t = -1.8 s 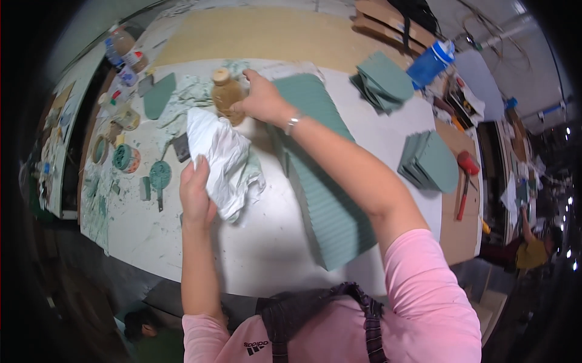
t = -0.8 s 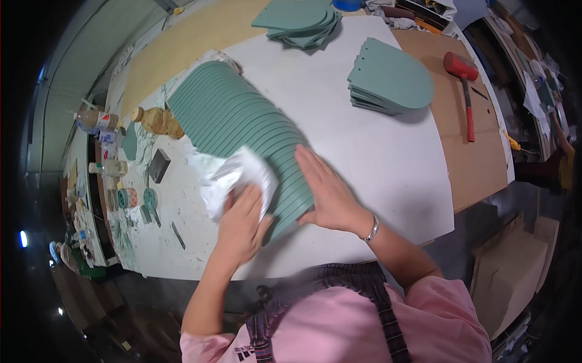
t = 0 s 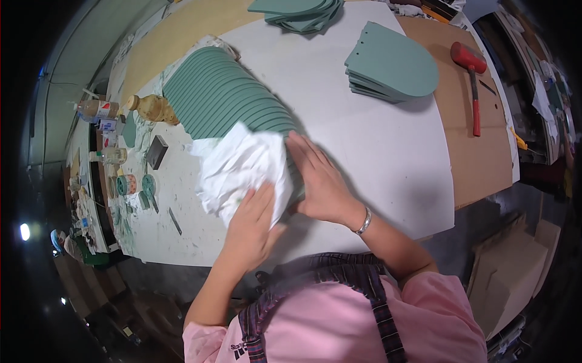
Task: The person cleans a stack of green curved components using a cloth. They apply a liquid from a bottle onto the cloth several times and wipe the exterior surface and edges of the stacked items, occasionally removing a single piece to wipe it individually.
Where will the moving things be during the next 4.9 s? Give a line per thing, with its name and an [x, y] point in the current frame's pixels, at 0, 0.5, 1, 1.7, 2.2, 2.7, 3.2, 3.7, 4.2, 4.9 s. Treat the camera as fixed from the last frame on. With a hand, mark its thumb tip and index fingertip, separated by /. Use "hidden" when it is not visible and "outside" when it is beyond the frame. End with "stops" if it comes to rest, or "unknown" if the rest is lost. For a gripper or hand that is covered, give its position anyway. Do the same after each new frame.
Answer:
white cloth: [243, 172] [222, 199] [244, 179] [213, 168] [229, 135] [208, 155] [198, 129] [194, 103] [190, 126] [193, 124]
left hand: [282, 226]/[273, 192] [222, 229]/[224, 214] [279, 225]/[273, 189] [240, 188]/[233, 158] [251, 168]/[257, 140] [227, 185]/[230, 166] [212, 136]/[210, 116] [212, 112]/[212, 96] [209, 151]/[208, 131] [195, 151]/[210, 138]
right hand: [293, 201]/[291, 139] [292, 204]/[289, 141] [289, 201]/[288, 141] [281, 220]/[266, 160] [282, 219]/[268, 160] [278, 219]/[268, 155] [235, 129]/[252, 78] [228, 133]/[244, 81] [233, 132]/[247, 78] [236, 119]/[251, 78]

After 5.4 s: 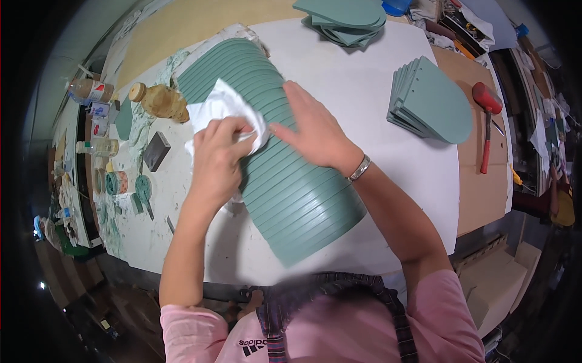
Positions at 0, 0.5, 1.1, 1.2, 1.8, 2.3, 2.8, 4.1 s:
white cloth: [225, 123] [233, 151] [238, 160] [229, 173] [230, 179] [228, 187] [229, 149] [232, 127]
left hand: [235, 153]/[252, 143] [248, 201]/[254, 182] [260, 207]/[260, 192] [254, 213]/[253, 199] [252, 203]/[248, 202] [231, 199]/[229, 189] [234, 193]/[242, 188] [239, 164]/[244, 162]
right hand: [274, 128]/[292, 86] [312, 264]/[304, 194] [310, 254]/[306, 198] [311, 254]/[306, 197] [312, 252]/[307, 194] [310, 253]/[307, 196] [310, 254]/[306, 196] [285, 203]/[298, 133]

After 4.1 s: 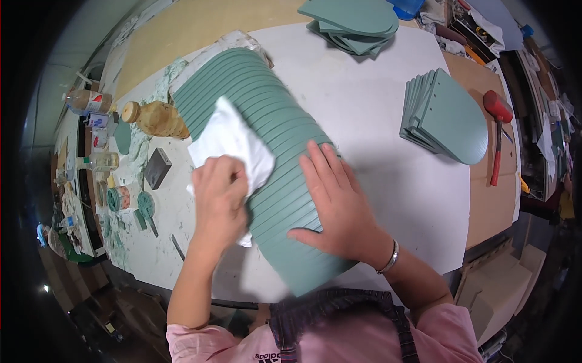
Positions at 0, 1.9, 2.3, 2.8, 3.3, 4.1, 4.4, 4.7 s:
white cloth: [232, 152] [227, 208] [242, 226] [267, 234] [248, 256] [171, 202] [166, 191] [160, 197]
bottle of amber liquid: [158, 119] [158, 119] [158, 119] [158, 119] [158, 119] [150, 119] [149, 119] [154, 146]
left hand: [242, 193]/[247, 191] [236, 258]/[245, 237] [260, 266]/[276, 247] [285, 278]/[300, 261] [210, 272]/[222, 245] [126, 200]/[133, 185] [130, 183]/[136, 171] [130, 190]/[134, 178]
right hand: [293, 233]/[306, 159] [313, 256]/[321, 176] [328, 273]/[333, 207] [326, 275]/[332, 209] [322, 266]/[319, 202] [154, 144]/[161, 96] [156, 137]/[152, 103] [160, 154]/[143, 149]

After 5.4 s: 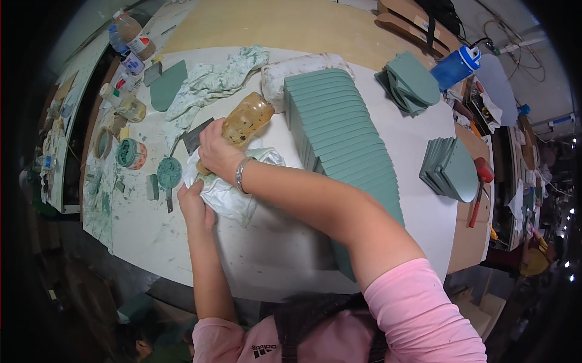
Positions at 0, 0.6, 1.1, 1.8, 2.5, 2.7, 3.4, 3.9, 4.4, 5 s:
white cloth: [229, 189] [224, 163] [240, 154] [305, 110] [301, 93] [313, 85] [322, 88] [301, 85] [300, 85] [296, 88]
bottle of amber liquid: [238, 127] [214, 105] [241, 84] [257, 72] stops
left hand: [202, 180]/[201, 165] [191, 146]/[192, 129] [212, 146]/[214, 127] [295, 134]/[319, 123] [294, 110]/[311, 108] [306, 98]/[322, 97] [315, 99]/[328, 101] [288, 102]/[304, 98] [289, 94]/[300, 95] [284, 93]/[294, 94]
right hand: [213, 153]/[214, 138] [223, 118]/[219, 96] [228, 99]/[243, 67] [349, 112]/[358, 91] [352, 115]/[359, 94] [346, 113]/[355, 92] [347, 114]/[356, 92] unknown

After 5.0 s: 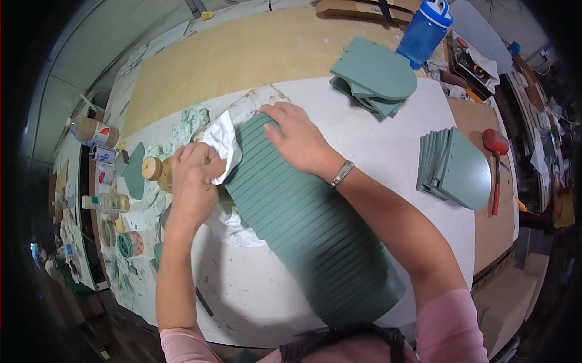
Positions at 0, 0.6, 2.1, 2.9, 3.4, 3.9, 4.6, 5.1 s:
white cloth: [221, 159] [233, 149] [244, 147] [225, 150] [222, 163] [221, 155] [217, 216] [227, 245]
left hand: [211, 171]/[222, 167] [222, 163]/[230, 159] [236, 166]/[246, 165] [224, 163]/[238, 152] [217, 174]/[233, 161] [218, 181]/[228, 167] [225, 235]/[230, 214] [238, 275]/[247, 265]
right hand: [268, 128]/[267, 105] [275, 128]/[269, 111] [278, 128]/[270, 117] [280, 134]/[270, 118] [281, 132]/[272, 117] [278, 133]/[269, 119] [284, 130]/[275, 117] [275, 120]/[273, 102]

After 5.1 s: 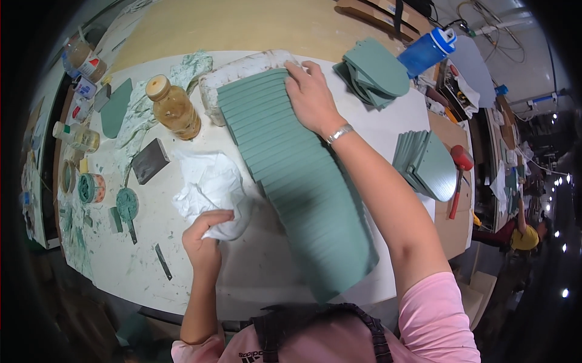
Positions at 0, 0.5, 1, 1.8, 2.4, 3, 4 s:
white cloth: [212, 192] [252, 250] [304, 299] [304, 300] [295, 318] [370, 315] [374, 308]
green arch-shaped panel: hidden hidden [342, 276] [342, 276] [351, 287] [373, 330] [443, 279]
small stack of green panels: [426, 164] [426, 164] [429, 166] [427, 147] stops
left hand: [217, 227]/[230, 217] [225, 264]/[233, 248] [299, 300]/[305, 295] [299, 305]/[302, 297] [266, 323]/[269, 309] [380, 310]/[410, 301] [380, 306]/[379, 289]
right hand: [290, 80]/[289, 66] [386, 242]/[394, 219] [412, 186]/[409, 181] [352, 281]/[361, 263] [362, 290]/[365, 281] [395, 316]/[390, 309] [450, 293]/[449, 275]

